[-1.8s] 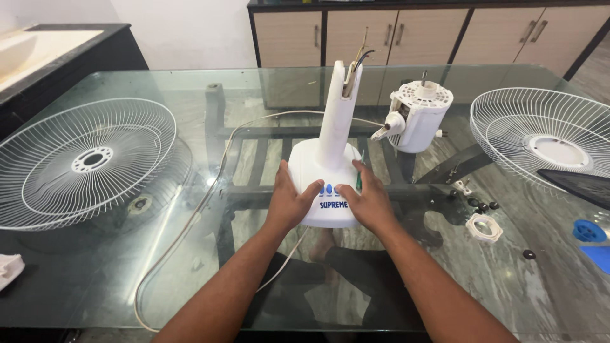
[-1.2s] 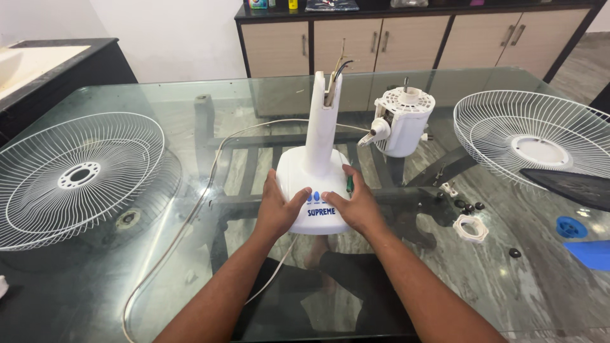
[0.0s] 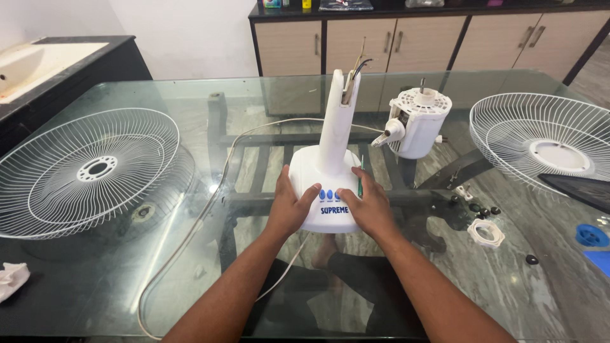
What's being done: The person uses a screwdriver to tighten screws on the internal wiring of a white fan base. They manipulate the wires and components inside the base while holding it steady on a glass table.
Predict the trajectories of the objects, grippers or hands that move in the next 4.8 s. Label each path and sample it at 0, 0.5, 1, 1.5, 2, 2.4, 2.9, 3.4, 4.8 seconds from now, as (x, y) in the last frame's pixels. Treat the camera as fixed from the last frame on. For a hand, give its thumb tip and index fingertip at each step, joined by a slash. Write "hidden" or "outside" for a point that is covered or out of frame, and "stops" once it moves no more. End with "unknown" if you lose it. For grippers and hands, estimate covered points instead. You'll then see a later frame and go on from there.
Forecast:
white fan base: (327, 174) (327, 172) (326, 172) (325, 172) (326, 172) (327, 173) (331, 171) (338, 171) (318, 154)
green screwdriver: (360, 183) (360, 181) (361, 179) (358, 180) (360, 181) (360, 181) (373, 172) (387, 167) (385, 163)
left hand: (317, 186)/(283, 167) (319, 188)/(286, 166) (316, 183)/(286, 166) (320, 188)/(286, 166) (320, 188)/(286, 167) (320, 189)/(287, 165) (300, 187)/(304, 166) (296, 207)/(312, 172) (285, 166)/(285, 161)
right hand: (340, 191)/(356, 167) (331, 192)/(357, 167) (347, 189)/(357, 165) (345, 188)/(355, 166) (334, 191)/(355, 166) (334, 185)/(354, 166) (359, 179)/(370, 162) (366, 178)/(384, 160) (363, 175)/(380, 148)

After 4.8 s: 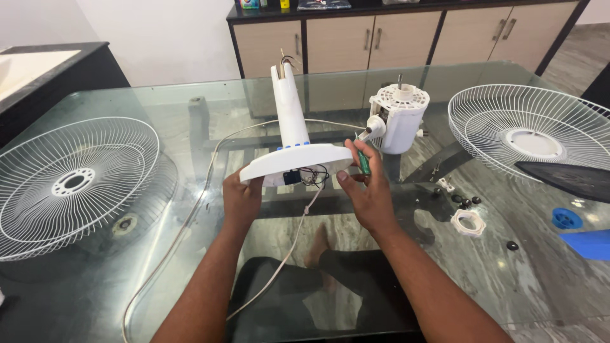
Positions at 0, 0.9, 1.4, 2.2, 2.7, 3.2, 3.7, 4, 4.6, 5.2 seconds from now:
white fan base: (296, 155) (300, 165) (309, 163) (305, 159) (305, 158) (304, 159) (303, 158) (302, 158) (300, 158) (311, 161)
green screwdriver: (363, 161) (361, 169) (377, 161) (319, 191) (320, 190) (319, 191) (322, 190) (320, 190) (320, 189) (325, 190)
left hand: (264, 170)/(264, 164) (270, 170)/(272, 176) (291, 193)/(288, 182) (294, 190)/(285, 175) (295, 190)/(285, 174) (295, 191)/(284, 171) (297, 193)/(284, 172) (283, 190)/(279, 174) (282, 191)/(277, 176) (285, 190)/(283, 176)
right hand: (342, 174)/(357, 146) (348, 165)/(348, 159) (363, 166)/(361, 158) (310, 190)/(314, 181) (310, 189)/(315, 182) (309, 190)/(315, 182) (313, 187)/(319, 191) (312, 192)/(317, 185) (311, 186)/(314, 183) (313, 187)/(319, 180)

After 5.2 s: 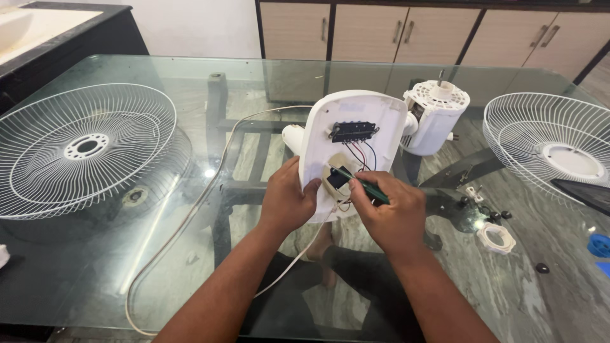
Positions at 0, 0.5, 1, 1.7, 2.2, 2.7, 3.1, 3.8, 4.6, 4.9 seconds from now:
green screwdriver: (365, 187) (365, 187) (362, 189) (359, 187) (351, 185) (353, 187) (353, 186) (362, 192) (362, 190) (348, 182)

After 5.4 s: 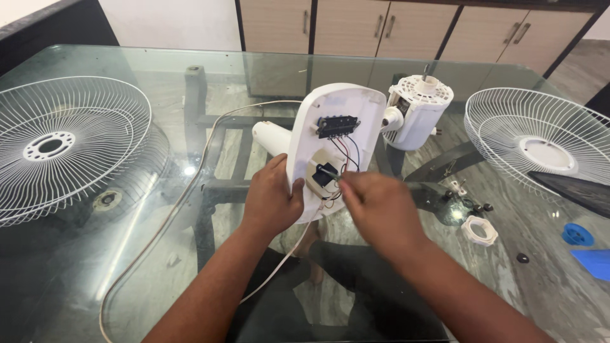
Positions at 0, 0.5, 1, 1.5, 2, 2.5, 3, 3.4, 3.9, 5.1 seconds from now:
right hand: (340, 184)/(342, 177) (337, 182)/(340, 176) (340, 180)/(343, 174) (337, 188)/(336, 180) (338, 178)/(348, 179) (340, 176)/(344, 185) (337, 177)/(341, 187) stops

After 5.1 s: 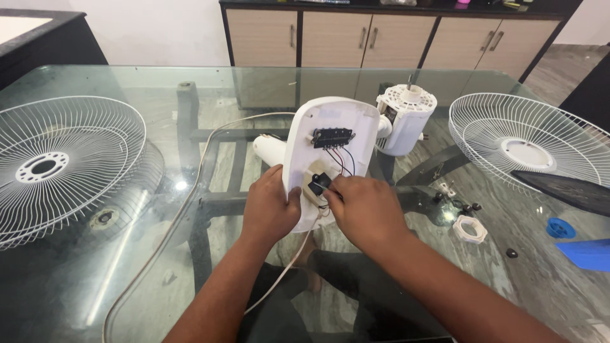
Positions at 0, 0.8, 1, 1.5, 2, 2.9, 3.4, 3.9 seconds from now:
green screwdriver: (328, 190) (348, 191) (350, 194) (349, 197) (337, 188) stops
right hand: (327, 195)/(334, 194) (344, 193)/(343, 182) (345, 195)/(345, 182) (343, 196)/(342, 186) (342, 199)/(345, 195) (339, 192)/(346, 190) stops

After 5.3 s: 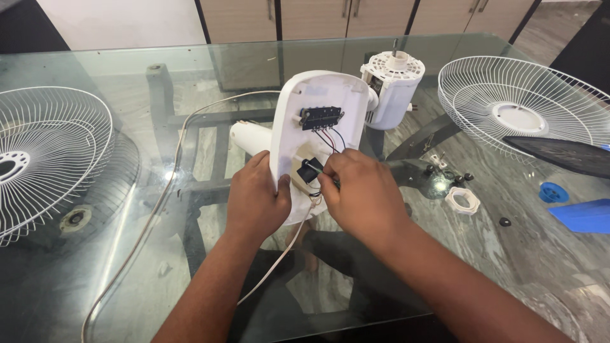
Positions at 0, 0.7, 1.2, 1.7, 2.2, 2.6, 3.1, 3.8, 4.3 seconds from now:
green screwdriver: (320, 171) (319, 172) (321, 170) (319, 172) (338, 189) (319, 171) (319, 171) (319, 172) (322, 176)
right hand: (322, 177)/(329, 176) (326, 173)/(331, 187) (323, 179)/(330, 185) (326, 181)/(323, 198) (318, 175)/(314, 195) (323, 173)/(333, 187) (323, 175)/(328, 172) (323, 173)/(334, 182) (320, 186)/(326, 187)

